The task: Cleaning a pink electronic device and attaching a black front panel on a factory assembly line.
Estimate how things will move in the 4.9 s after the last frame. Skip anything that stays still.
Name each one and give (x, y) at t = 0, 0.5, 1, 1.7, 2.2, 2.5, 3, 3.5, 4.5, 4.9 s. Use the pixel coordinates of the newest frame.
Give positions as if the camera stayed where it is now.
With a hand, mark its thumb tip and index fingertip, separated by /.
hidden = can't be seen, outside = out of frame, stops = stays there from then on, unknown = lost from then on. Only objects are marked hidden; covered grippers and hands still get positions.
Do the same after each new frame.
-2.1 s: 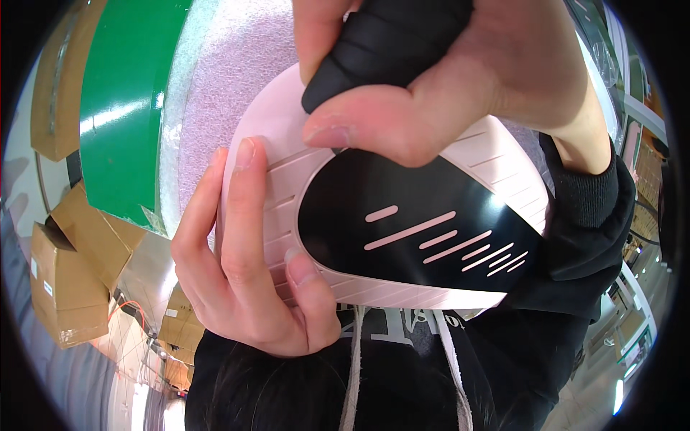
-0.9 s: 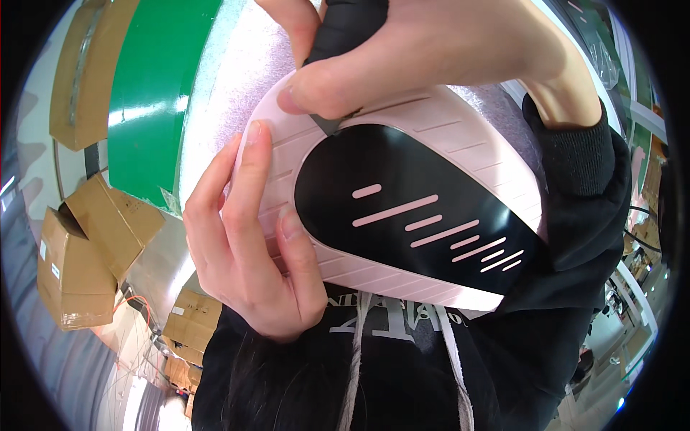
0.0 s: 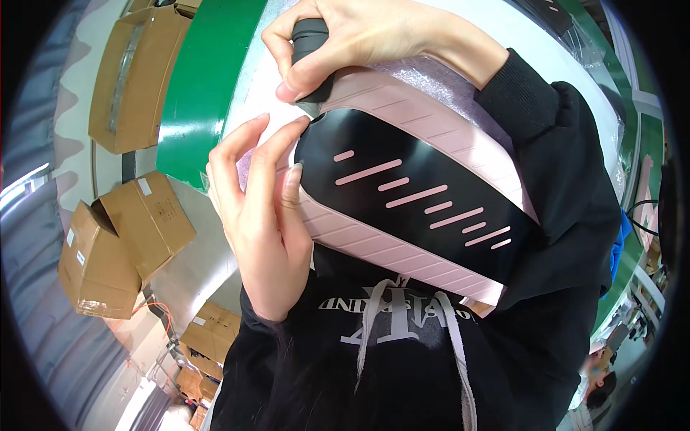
pink plastic device housing: (388, 178) (394, 178) (417, 193) (425, 202) (422, 167) stops
black slotted front panel: (453, 207) (456, 207) (470, 225) (467, 216) (463, 201) (466, 212) (482, 222) (572, 245) (538, 237) (552, 242)
blade with black taped handle: (312, 56) (316, 59) (304, 39) (287, 13) stops
left hand: (290, 172)/(297, 130) (303, 157)/(311, 130) (311, 149)/(316, 137) (272, 124)/(281, 94) (287, 117)/(301, 104) (277, 119)/(290, 107) (280, 125)/(296, 107) (335, 146)/(354, 127) (500, 280)/(528, 161) (502, 279)/(517, 163)
right hand: (287, 101)/(305, 86) (291, 102)/(307, 93) (321, 58)/(329, 35) (324, 129)/(334, 108) (321, 109)/(316, 96) (320, 134)/(326, 116) (535, 215)/(532, 224) (649, 287)/(643, 293) unknown

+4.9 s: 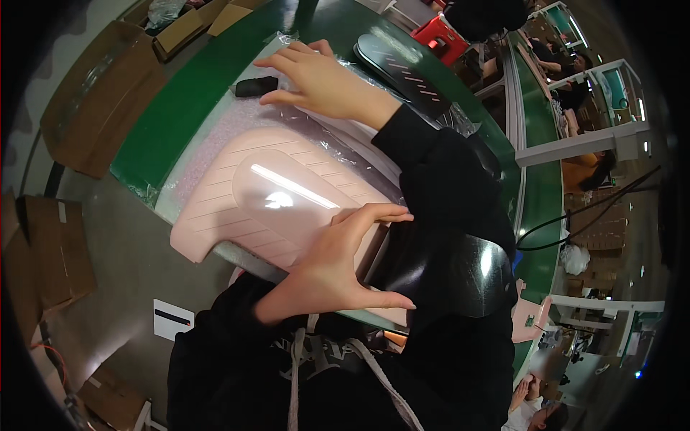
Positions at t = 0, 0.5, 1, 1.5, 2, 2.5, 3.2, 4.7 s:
black slotted front panel: (444, 272) (436, 265) (439, 270) (418, 265) (422, 252) stops
blade with black taped handle: (256, 87) (247, 85) (324, 142) (460, 265) (426, 249) (421, 246) (425, 249) (427, 253)
left hand: (405, 301)/(403, 211) (399, 295)/(409, 209) (404, 303)/(417, 219) (402, 302)/(420, 228) (397, 296)/(412, 230) (393, 291)/(409, 226) (392, 294)/(414, 232) (392, 291)/(411, 232)
right hand: (270, 91)/(266, 69) (254, 107)/(248, 77) (493, 52)/(488, 40) (424, 290)/(448, 256) (393, 283)/(435, 256) (380, 282)/(417, 258) (371, 286)/(402, 267) (406, 276)/(431, 265)

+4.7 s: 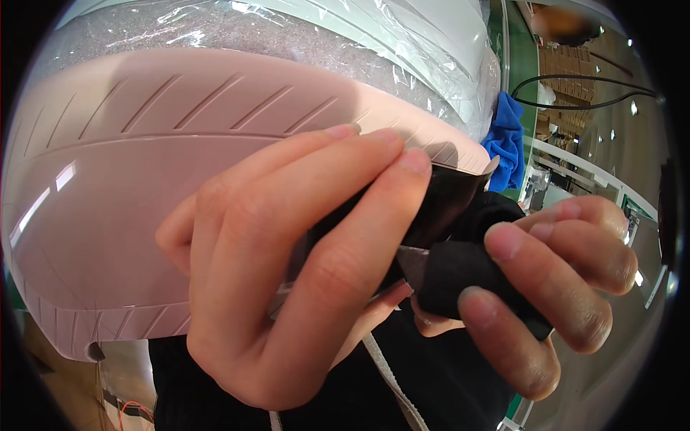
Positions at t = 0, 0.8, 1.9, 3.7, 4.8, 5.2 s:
blade with black taped handle: (472, 282) (467, 271) (461, 272) (462, 277) (463, 266) (455, 277)
left hand: (373, 290)/(398, 169) (370, 288)/(404, 160) (383, 263)/(413, 151) unknown
right hand: (406, 303)/(480, 313) (411, 299)/(477, 305) (418, 291)/(482, 299) (395, 291)/(462, 306) (444, 291)/(514, 297) (484, 312)/(548, 308)

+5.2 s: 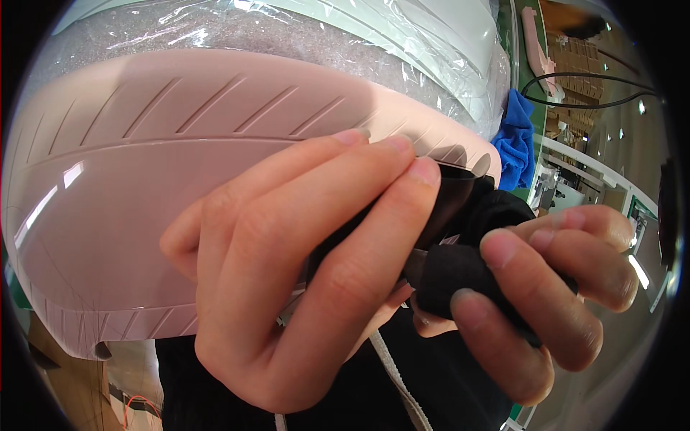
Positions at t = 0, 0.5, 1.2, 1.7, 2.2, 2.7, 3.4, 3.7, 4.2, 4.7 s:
pink plastic device housing: (210, 167) (210, 167) (210, 167) (210, 167) (210, 167) (210, 167) (305, 183) (306, 190) (319, 137) (319, 137)
black slotted front panel: (448, 203) (450, 203) (406, 203) (350, 216) (299, 182) (313, 185) (310, 188) (408, 180) (327, 136) (327, 136)
blade with black taped handle: (464, 282) (463, 283) (469, 17) stops
left hand: (388, 269)/(400, 163) (398, 274)/(390, 167) (385, 278)/(392, 140) unknown
right hand: (492, 322)/(557, 320) (503, 333)/(579, 320) unknown

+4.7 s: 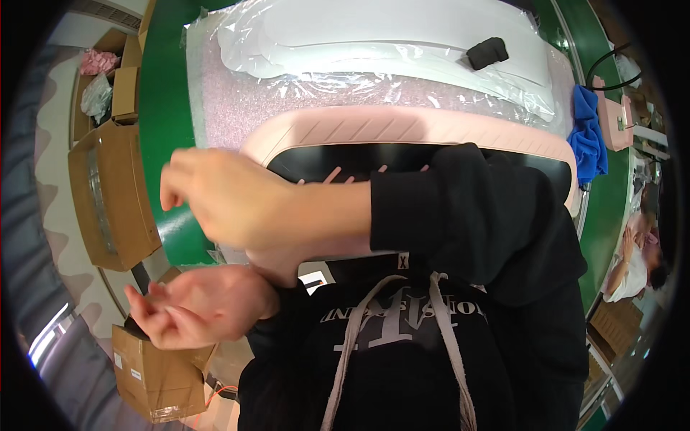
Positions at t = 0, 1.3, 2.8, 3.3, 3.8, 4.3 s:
pink plastic device housing: (415, 162) (415, 162) (459, 162) (485, 166) (560, 265) (604, 318)
black slotted front panel: (415, 162) (415, 162) (465, 170) (500, 174) (520, 264) (599, 315)
left hand: (179, 309)/(155, 297) (286, 154)/(275, 98) (259, 165)/(258, 115) (281, 168)/(254, 112) (384, 258)/(346, 145) (478, 218)/(494, 193)
right hand: (187, 194)/(174, 184) (337, 101)/(309, 67) (540, 151)/(545, 140) (553, 173)/(562, 167) (547, 369)/(565, 348) (567, 343)/(567, 337)

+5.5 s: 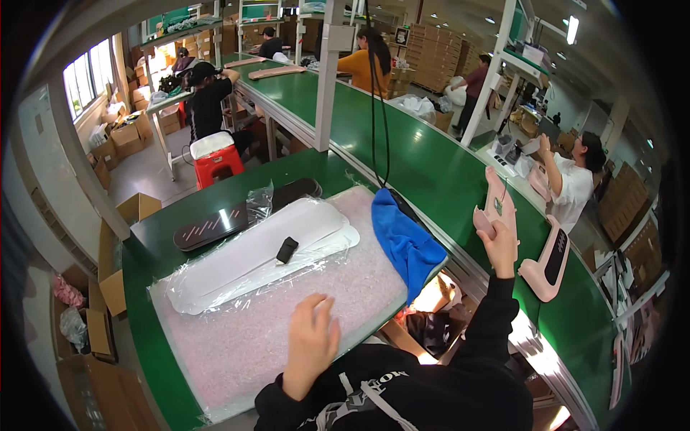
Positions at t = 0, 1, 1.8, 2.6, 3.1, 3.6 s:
pink device housing with digital display: (499, 210) (324, 299) (288, 315) (301, 310) (306, 302) (302, 312)
clear protective film: hidden (311, 300) (283, 324) (286, 316) (279, 309) (211, 184)
left hand: (340, 324)/(337, 303) (185, 389)/(184, 373) (194, 364)/(183, 361) (176, 352)/(171, 357) (170, 349)/(168, 355) (117, 303)/(121, 310)
right hand: (478, 236)/(488, 227) (456, 233)/(439, 230) (346, 259)/(351, 245) (369, 233)/(379, 215) (351, 269)/(357, 259) (286, 112)/(291, 110)

